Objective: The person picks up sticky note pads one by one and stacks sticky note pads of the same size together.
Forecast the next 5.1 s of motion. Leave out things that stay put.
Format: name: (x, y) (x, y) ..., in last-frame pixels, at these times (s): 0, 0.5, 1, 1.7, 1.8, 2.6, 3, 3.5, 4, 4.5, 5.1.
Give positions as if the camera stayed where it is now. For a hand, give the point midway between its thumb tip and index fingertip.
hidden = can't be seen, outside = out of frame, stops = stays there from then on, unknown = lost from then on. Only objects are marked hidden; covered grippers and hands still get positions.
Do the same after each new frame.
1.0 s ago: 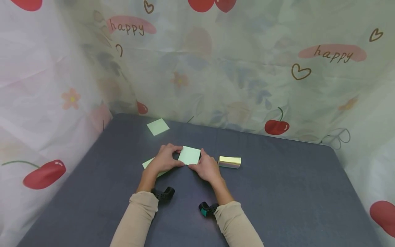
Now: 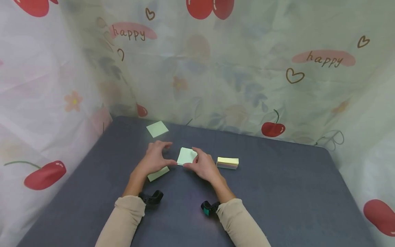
green square sticky note pad: (157, 170) (157, 170) (157, 170) (155, 167) (156, 167) (161, 164) (170, 157) (185, 150) (192, 148) (191, 148) (190, 151)
left hand: (175, 152) (162, 156) (155, 163) (154, 167) (155, 167) (159, 164) (166, 156) (179, 149) (187, 146) stops
right hand: (188, 155) (172, 156) (163, 158) (162, 159) (163, 159) (167, 156) (178, 150) (192, 145) (200, 143) (198, 146) (197, 151)

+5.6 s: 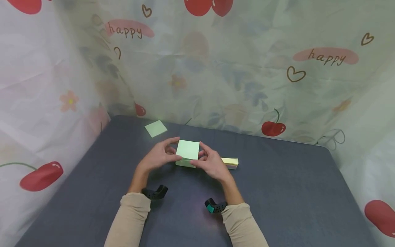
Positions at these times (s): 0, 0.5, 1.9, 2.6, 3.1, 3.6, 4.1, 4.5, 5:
left hand: (182, 147) (180, 153) (181, 156) (172, 146) (163, 136) (160, 135) (156, 131) (154, 130) (153, 129)
right hand: (196, 150) (193, 155) (194, 157) (194, 158) (193, 155) (188, 153) stops

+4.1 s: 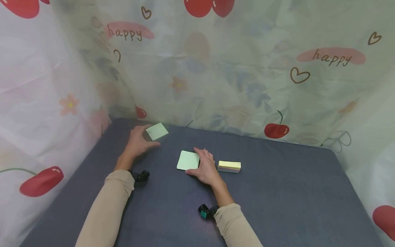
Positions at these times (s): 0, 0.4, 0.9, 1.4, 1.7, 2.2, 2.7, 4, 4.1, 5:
green square sticky note pad: (157, 131) (157, 131) (157, 131) (157, 133) (157, 134) (156, 134) (157, 136) (179, 141) (180, 142) (186, 148)
left hand: (157, 134) (155, 132) (154, 131) (154, 132) (153, 133) (153, 134) (155, 135) (175, 139) (175, 140) (180, 145)

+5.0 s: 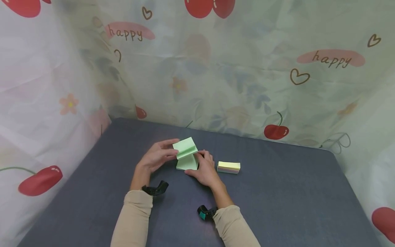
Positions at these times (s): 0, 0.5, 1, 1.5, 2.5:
green square sticky note pad: (185, 148) (181, 155) (184, 158) (186, 159) (188, 160)
left hand: (180, 145) (178, 151) (180, 154) stops

